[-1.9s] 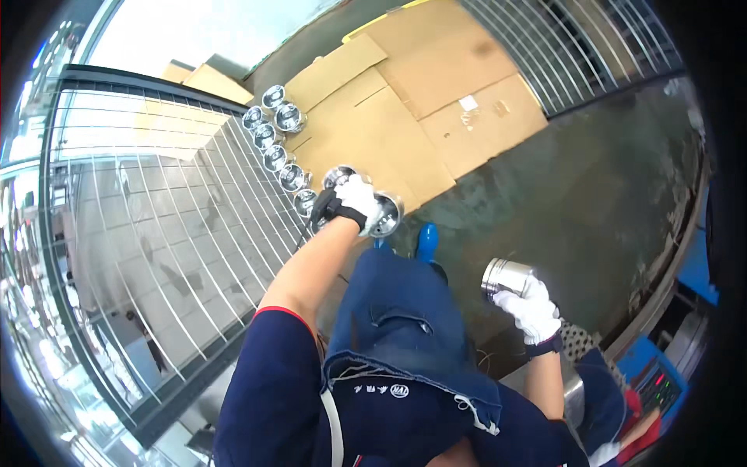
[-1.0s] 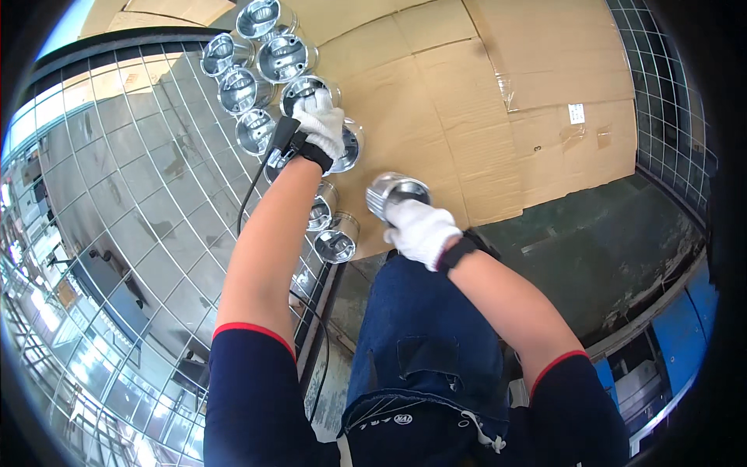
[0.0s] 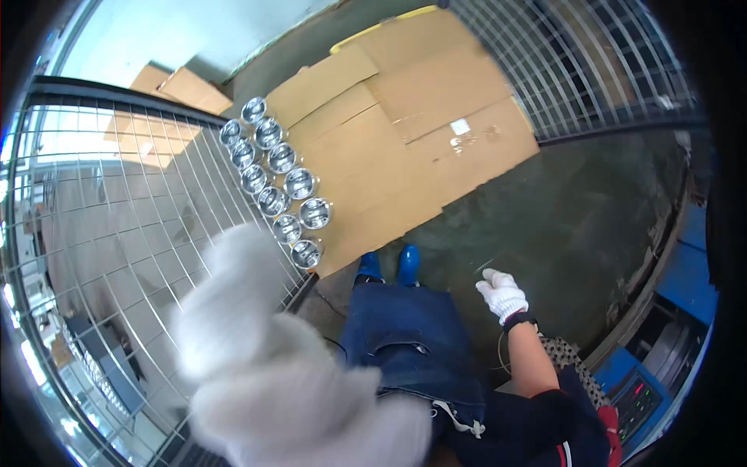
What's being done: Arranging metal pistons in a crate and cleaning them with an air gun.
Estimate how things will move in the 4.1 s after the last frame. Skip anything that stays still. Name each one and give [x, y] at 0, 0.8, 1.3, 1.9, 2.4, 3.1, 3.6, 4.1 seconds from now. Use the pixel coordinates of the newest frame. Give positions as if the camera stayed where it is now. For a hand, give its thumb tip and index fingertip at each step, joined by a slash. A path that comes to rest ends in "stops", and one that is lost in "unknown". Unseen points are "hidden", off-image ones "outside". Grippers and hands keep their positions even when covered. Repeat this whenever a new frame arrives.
left hand: [375, 356]/[376, 358] outside outside outside outside [376, 459]/[388, 451] [370, 445]/[381, 430] [378, 463]/[389, 450]
right hand: [480, 284]/[486, 274] [391, 446]/[397, 440] outside outside outside outside outside outside

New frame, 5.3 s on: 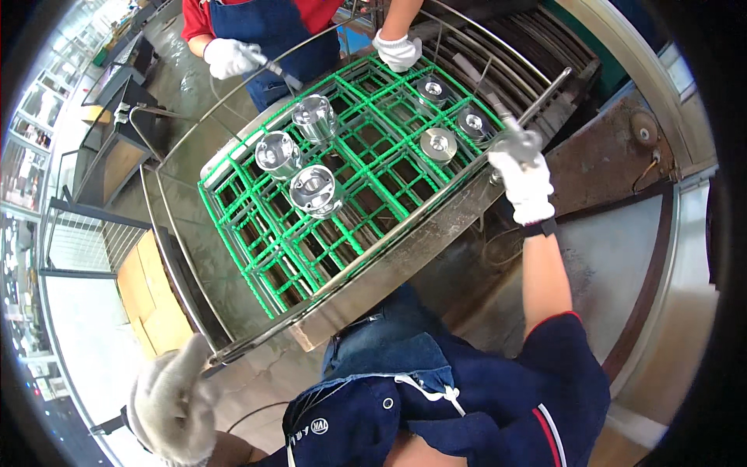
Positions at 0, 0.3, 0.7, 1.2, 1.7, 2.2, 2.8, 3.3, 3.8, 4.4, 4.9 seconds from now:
metal air gun: [517, 138] [515, 182] [527, 188] [525, 163] [541, 200] [542, 187] [519, 160] [503, 174] [477, 158] [498, 161] [503, 171]
silver metal piston: [438, 145] [438, 145] [438, 145] [433, 147] [432, 155] [435, 116] [397, 134] [349, 145] [379, 155] [369, 145] [371, 144]
left hand: [210, 387]/[187, 345] [292, 390]/[279, 348] [388, 255]/[364, 231] [441, 165]/[425, 141] [436, 173]/[428, 144] [449, 154]/[390, 84] [420, 167]/[362, 107] [294, 136]/[327, 122] [340, 131]/[353, 120] [337, 128]/[358, 129] [336, 127]/[361, 124]
right hand: [495, 154]/[497, 148] [506, 211]/[492, 174] [517, 198]/[510, 191] [516, 170]/[509, 162] [532, 210]/[528, 212] [529, 199]/[523, 194] [502, 175]/[493, 171] [485, 193]/[477, 188] [463, 183]/[462, 182] [478, 179]/[476, 178] [484, 188]/[472, 182]

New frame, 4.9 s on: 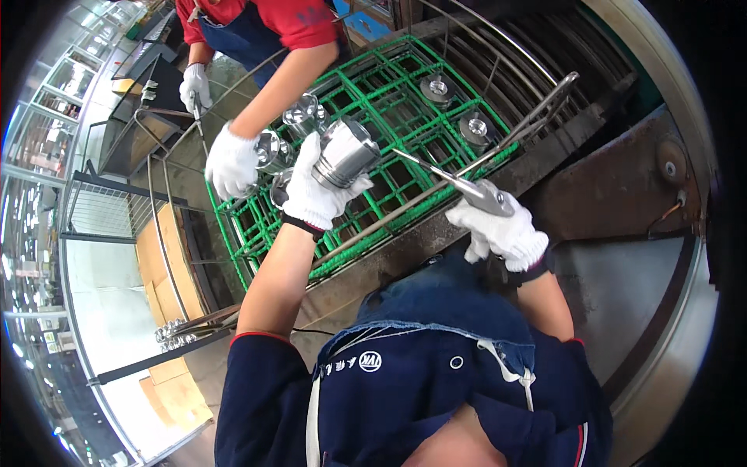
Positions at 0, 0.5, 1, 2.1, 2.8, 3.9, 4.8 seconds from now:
metal air gun: [484, 196] [468, 216] [449, 197] [541, 217] [551, 209] [509, 205] [509, 184]
silver metal piston: [345, 153] [359, 165] [344, 168] stops
silver metal piston: [476, 128] [476, 128] [476, 128] [475, 138] [440, 129] [368, 133] [379, 143]
left hand: [310, 135]/[340, 130] [332, 143]/[358, 147] [319, 145]/[340, 157] [484, 154]/[476, 122] [433, 172]/[427, 98] [317, 108]/[360, 102] [351, 115]/[378, 124]
right hand: [453, 215]/[449, 203] [447, 230]/[456, 227] [438, 212]/[446, 203] [526, 220]/[524, 223] [528, 221]/[523, 214] [479, 224]/[483, 230] [482, 211]/[478, 198]

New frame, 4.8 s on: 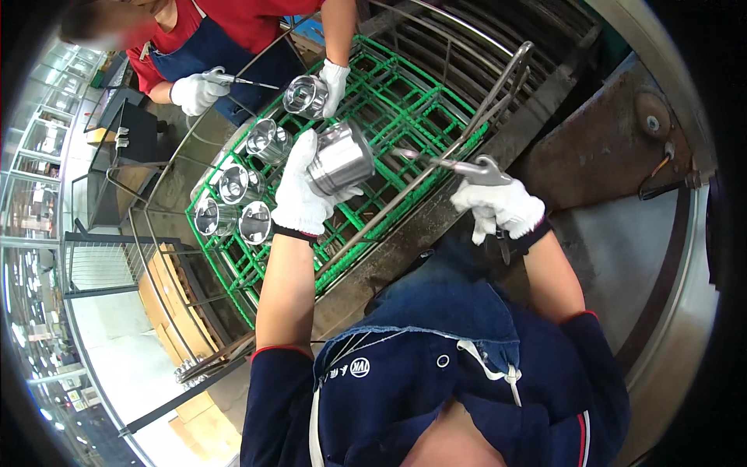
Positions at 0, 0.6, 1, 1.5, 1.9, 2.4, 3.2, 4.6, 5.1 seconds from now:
metal air gun: [482, 173] [473, 198] [519, 179] [539, 148] [536, 158] [519, 122] [265, 191] [642, 214] [690, 192]
silver metal piston: [340, 158] [349, 158] [358, 147] [374, 150] [364, 132] [374, 131] [369, 139] stops
left hand: [307, 134]/[337, 137] [325, 136]/[341, 133] [382, 186]/[338, 142] [387, 194]/[374, 157] [352, 132]/[337, 111] [339, 128]/[370, 122] [293, 267]/[270, 255] [315, 286]/[283, 273] [322, 279]/[297, 266]
right hand: [458, 207]/[453, 192] [449, 204]/[452, 192] [487, 232]/[488, 233] [481, 218]/[480, 206] [479, 220]/[483, 214] [466, 185]/[473, 182] [409, 179]/[418, 175] [500, 202]/[500, 189] [652, 168]/[669, 172]

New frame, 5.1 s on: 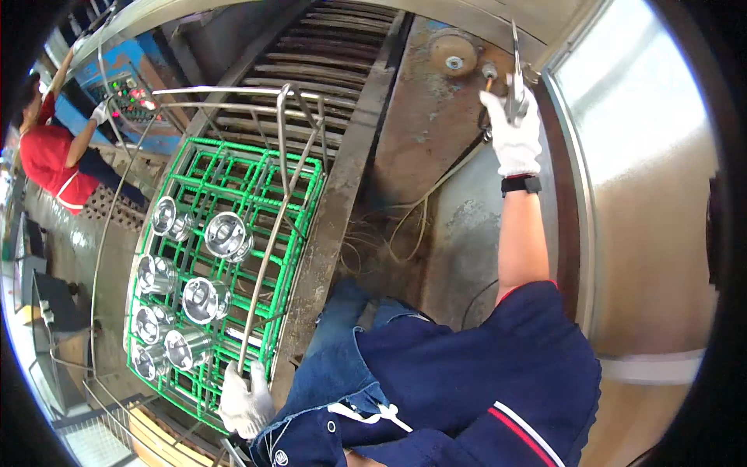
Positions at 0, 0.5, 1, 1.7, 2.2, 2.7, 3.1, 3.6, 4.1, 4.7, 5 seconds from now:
metal air gun: [517, 96] [383, 186] [383, 186] [383, 186] hidden hidden hidden hidden hidden hidden hidden
silver metal piston: [204, 300] [204, 300] [204, 300] [209, 308] [216, 305] [174, 349] outside outside outside outside outside
silver metal piston: [228, 236] [228, 236] [228, 236] [228, 236] [241, 233] [209, 235] [206, 232] [171, 252] outside outside outside
silver metal piston: [187, 348] [187, 348] [184, 338] [186, 344] [192, 334] [160, 363] outside outside outside outside outside
silver metal piston: [170, 218] [170, 218] [170, 218] [170, 218] [170, 218] [168, 216] [175, 201] [104, 268] hidden outside outside
left hand: [254, 367]/[231, 367] [230, 345]/[202, 350] [217, 336]/[208, 343] [204, 303]/[204, 325] [212, 309]/[212, 319] [176, 363]/[169, 348] outside outside outside outside outside
right hand: [485, 99]/[507, 89] [393, 188]/[398, 180] [231, 301]/[223, 291] [215, 299]/[209, 304] [226, 229]/[227, 220] [195, 222]/[197, 214] [195, 218]/[195, 209] [142, 235]/[136, 227] outside outside outside/[190, 462]

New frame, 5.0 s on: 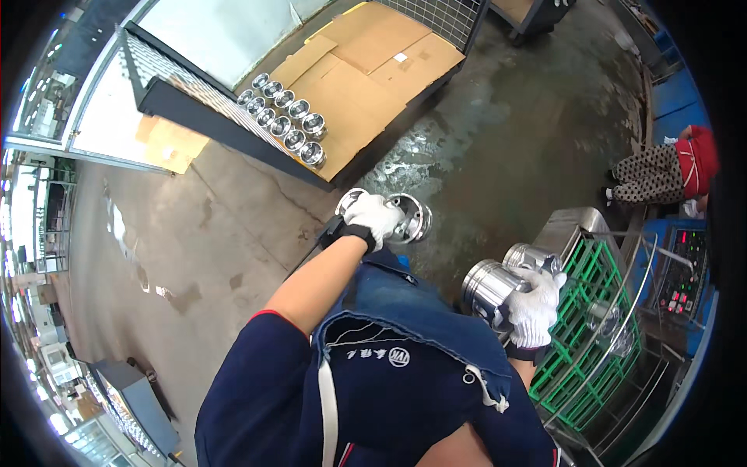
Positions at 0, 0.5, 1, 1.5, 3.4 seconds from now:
silver metal piston: [404, 218] [388, 130] [357, 127] [354, 131] hidden
silver metal piston: [495, 292] [480, 184] [436, 106] [347, 88] hidden
silver metal piston: [354, 205] [350, 146] [334, 149] [335, 156] hidden
silver metal piston: [531, 262] [497, 137] [428, 68] [330, 58] hidden
left hand: [397, 214]/[384, 214] [380, 147]/[381, 146] [357, 130]/[350, 144] [356, 130]/[347, 145] unknown
right hand: [508, 285]/[516, 272] [500, 180]/[498, 170] [443, 100]/[441, 95] [351, 80]/[349, 83] [544, 196]/[556, 188]

